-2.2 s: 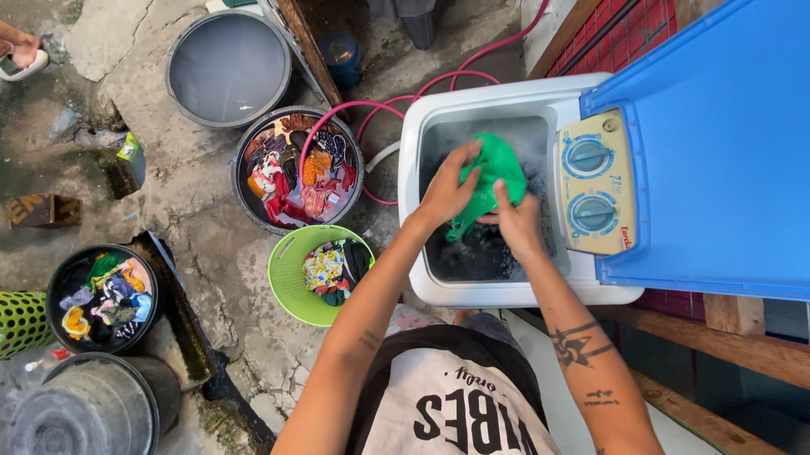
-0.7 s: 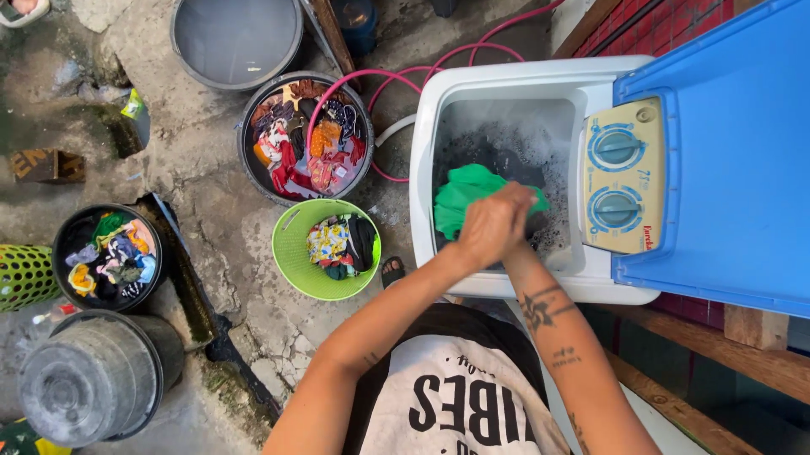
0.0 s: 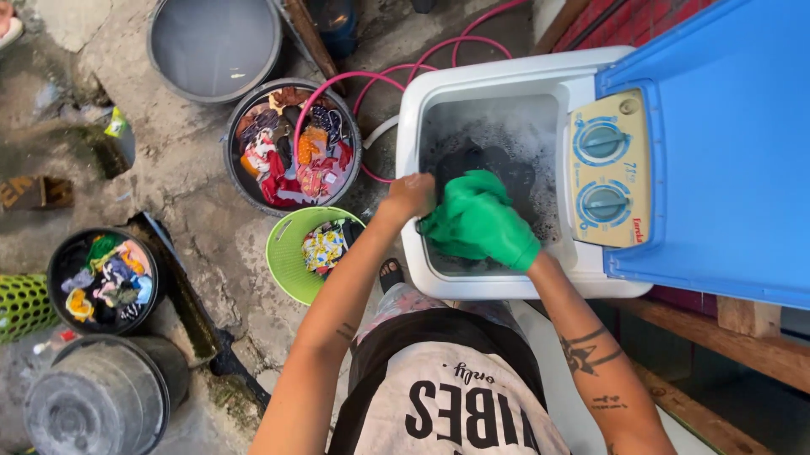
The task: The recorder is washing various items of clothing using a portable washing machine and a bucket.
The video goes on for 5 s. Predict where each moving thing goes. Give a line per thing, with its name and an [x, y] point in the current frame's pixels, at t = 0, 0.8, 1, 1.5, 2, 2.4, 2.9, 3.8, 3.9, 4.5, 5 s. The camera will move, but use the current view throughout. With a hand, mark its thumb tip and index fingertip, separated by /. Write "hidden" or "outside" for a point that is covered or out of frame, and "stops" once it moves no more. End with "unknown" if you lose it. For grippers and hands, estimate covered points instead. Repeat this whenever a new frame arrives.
green garment: [478, 221] [499, 230] [476, 189] [474, 186] [499, 210] [489, 215] [478, 206] [491, 169] [503, 170] [508, 160] [513, 171]
left hand: [443, 188]/[442, 185] [471, 184]/[467, 193] [489, 147]/[483, 166] [515, 218]/[536, 192] [491, 196]/[508, 162] [487, 179]/[484, 164] [503, 183]/[492, 152] [445, 161]/[427, 118] [487, 182]/[485, 114] [476, 153]/[475, 114] [501, 185]/[501, 155]
right hand: [468, 217]/[461, 211] [511, 241]/[505, 232] [518, 209]/[508, 207] [476, 183]/[484, 167] [511, 170]/[486, 162] [511, 238]/[520, 214] [488, 225]/[488, 199] [571, 178]/[565, 165] [559, 172]/[548, 157] [525, 169]/[540, 152] [530, 177]/[539, 130]

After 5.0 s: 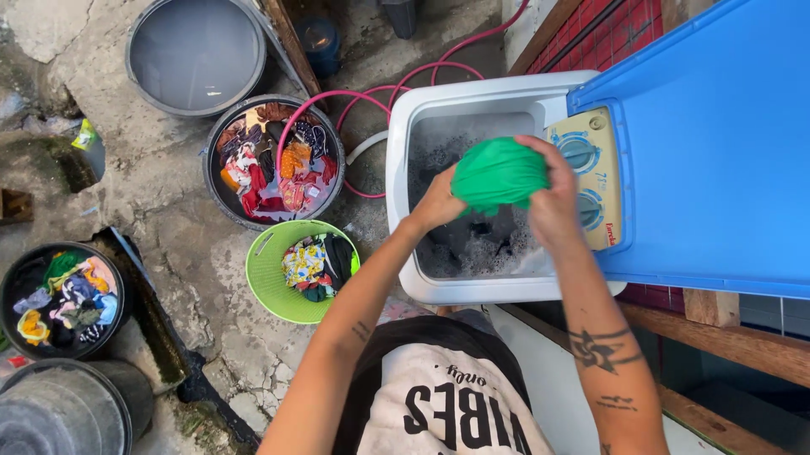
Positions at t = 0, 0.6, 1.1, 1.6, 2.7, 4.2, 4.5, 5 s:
green garment: [500, 174] [530, 188] [457, 195] [494, 167] [305, 268] stops
long black garment: hidden hidden hidden hidden hidden [452, 195] [464, 175] [513, 110]
left hand: [487, 190]/[486, 164] [498, 219]/[527, 162] [475, 220]/[497, 186] [477, 184]/[482, 148] [316, 253]/[310, 243] [443, 204]/[440, 205] [426, 160]/[423, 163] [492, 190]/[478, 142]
right hand: [516, 180]/[523, 136] [507, 200]/[523, 166] [491, 181]/[496, 181] [504, 173]/[504, 158] [340, 249]/[326, 244] [454, 194]/[460, 196] [488, 166]/[494, 168] [666, 42]/[681, 59]

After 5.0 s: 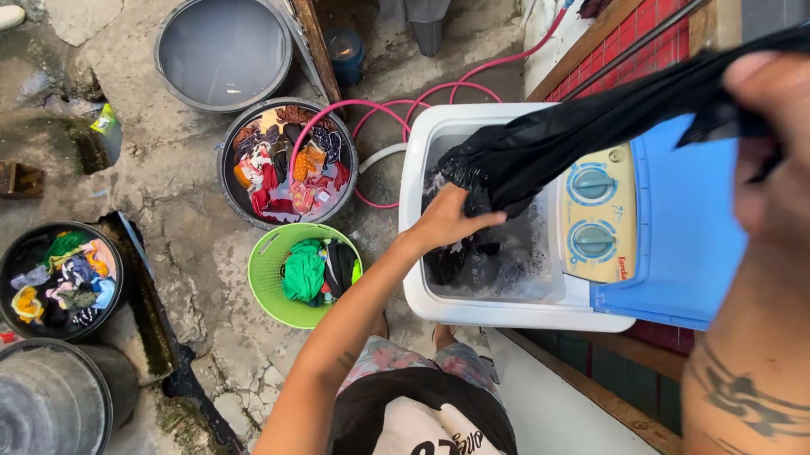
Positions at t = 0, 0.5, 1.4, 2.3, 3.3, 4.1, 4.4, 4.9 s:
long black garment: [532, 149] [523, 203] [472, 233] [493, 234] [486, 253] [508, 244] [486, 204] [526, 189]
left hand: [500, 221]/[491, 172] [516, 187]/[508, 172] [488, 186]/[479, 194] [560, 272]/[554, 256] [468, 186]/[474, 192] [533, 208]/[522, 203] [491, 122]/[473, 125] [567, 139]/[560, 141]
right hand: [692, 112]/[705, 131] [554, 215]/[579, 193] [484, 211]/[502, 180] [452, 215]/[453, 209] [538, 292]/[533, 266] [536, 213]/[527, 205] [557, 261]/[550, 253] [502, 187]/[527, 173]

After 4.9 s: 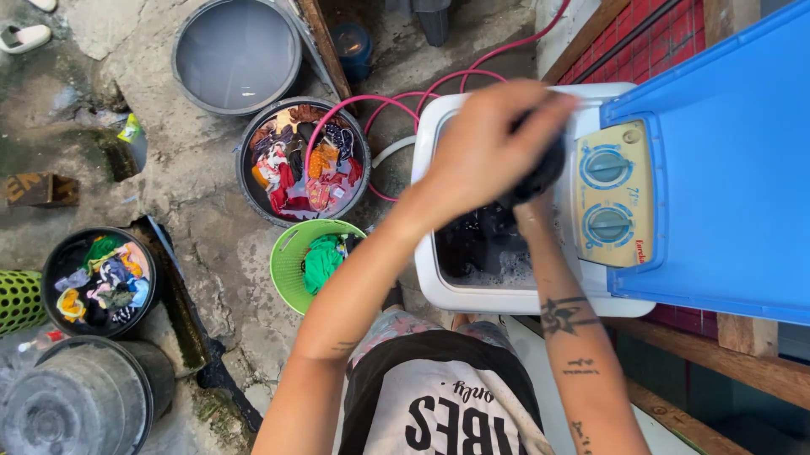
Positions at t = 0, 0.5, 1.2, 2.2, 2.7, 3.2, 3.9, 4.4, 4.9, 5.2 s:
long black garment: [532, 164] [505, 181] [561, 160] [508, 156] [492, 160] [364, 232] [322, 261] stops
black-brown garment: hidden hidden hidden hidden hidden hidden hidden [462, 228] [456, 225] [487, 180]
left hand: [568, 107]/[562, 110] [520, 213]/[514, 180] [565, 178]/[575, 118] [491, 173]/[493, 139] [484, 199]/[482, 134] [299, 263]/[284, 248] [388, 201]/[388, 187] [453, 210]/[457, 191] [451, 207]/[446, 205] [472, 177]/[465, 170]
right hand: [509, 165]/[534, 149] [502, 192]/[488, 157] [528, 203]/[540, 164] [525, 150]/[528, 141] [510, 185]/[506, 140] [336, 263]/[308, 220] [391, 203]/[387, 196] [467, 213]/[476, 202] [462, 208]/[460, 205] [499, 170]/[500, 157]

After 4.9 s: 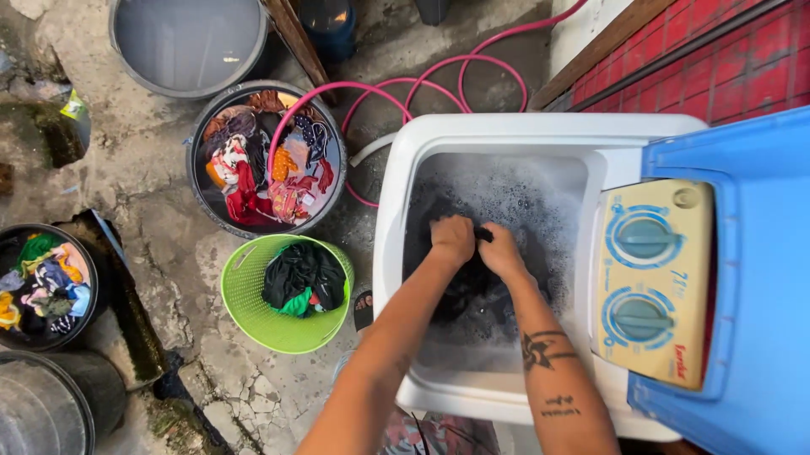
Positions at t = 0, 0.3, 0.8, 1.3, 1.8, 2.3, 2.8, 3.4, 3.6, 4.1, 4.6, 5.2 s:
black-brown garment: [471, 259] [529, 261] [707, 346] [543, 323] [521, 400] [526, 348] [548, 338] [530, 341] [513, 346] [507, 323] [537, 326] [583, 385]
left hand: [466, 238]/[460, 232] [507, 256]/[497, 242] [552, 271]/[553, 242] [582, 299]/[567, 252] [609, 368]/[581, 308] [609, 337]/[577, 341] [605, 351]/[584, 314] [527, 304]/[511, 301] [499, 249]/[483, 234] [613, 333]/[595, 340] [565, 347]/[536, 339] outside/[681, 422]
right hand: [479, 237]/[476, 232] [550, 248]/[553, 229] outside [510, 349]/[550, 313] [550, 389]/[571, 377] [538, 308]/[529, 302] [541, 297]/[520, 288] [555, 412]/[539, 402] outside/[600, 443] [551, 315]/[548, 300] [548, 277]/[526, 271] [550, 349]/[582, 289]

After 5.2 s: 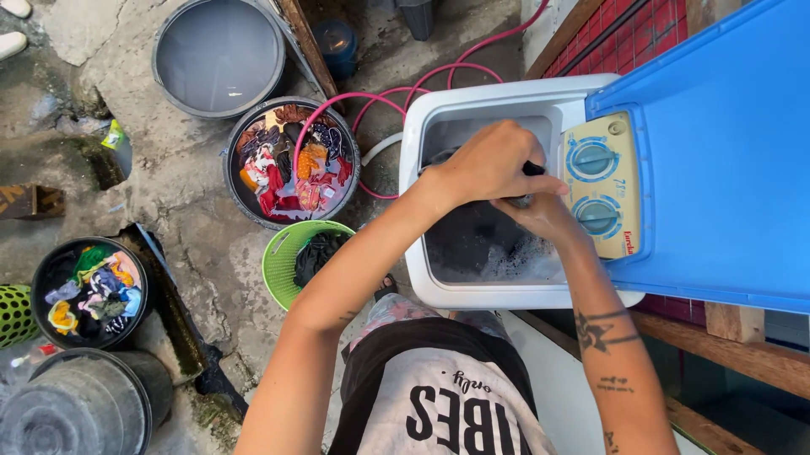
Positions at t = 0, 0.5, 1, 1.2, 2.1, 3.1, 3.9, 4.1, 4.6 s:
black-brown garment: [506, 196] [468, 195] [507, 188] [532, 173] [529, 186] [489, 166] [379, 213] [299, 251] [271, 283]
left hand: [563, 190]/[540, 172] [417, 183]/[387, 150] [541, 168]/[548, 147] [534, 174]/[540, 149] [525, 193]/[540, 148] [498, 202]/[496, 187] [356, 210]/[352, 212] [276, 259]/[261, 264] [260, 289]/[235, 277]
right hand: [494, 201]/[510, 164] [527, 204]/[543, 195] [520, 216]/[565, 159] [474, 197]/[501, 166] [491, 240]/[518, 179] [514, 165]/[501, 149] [386, 236]/[382, 198] [325, 260]/[305, 226] [298, 248]/[286, 240]

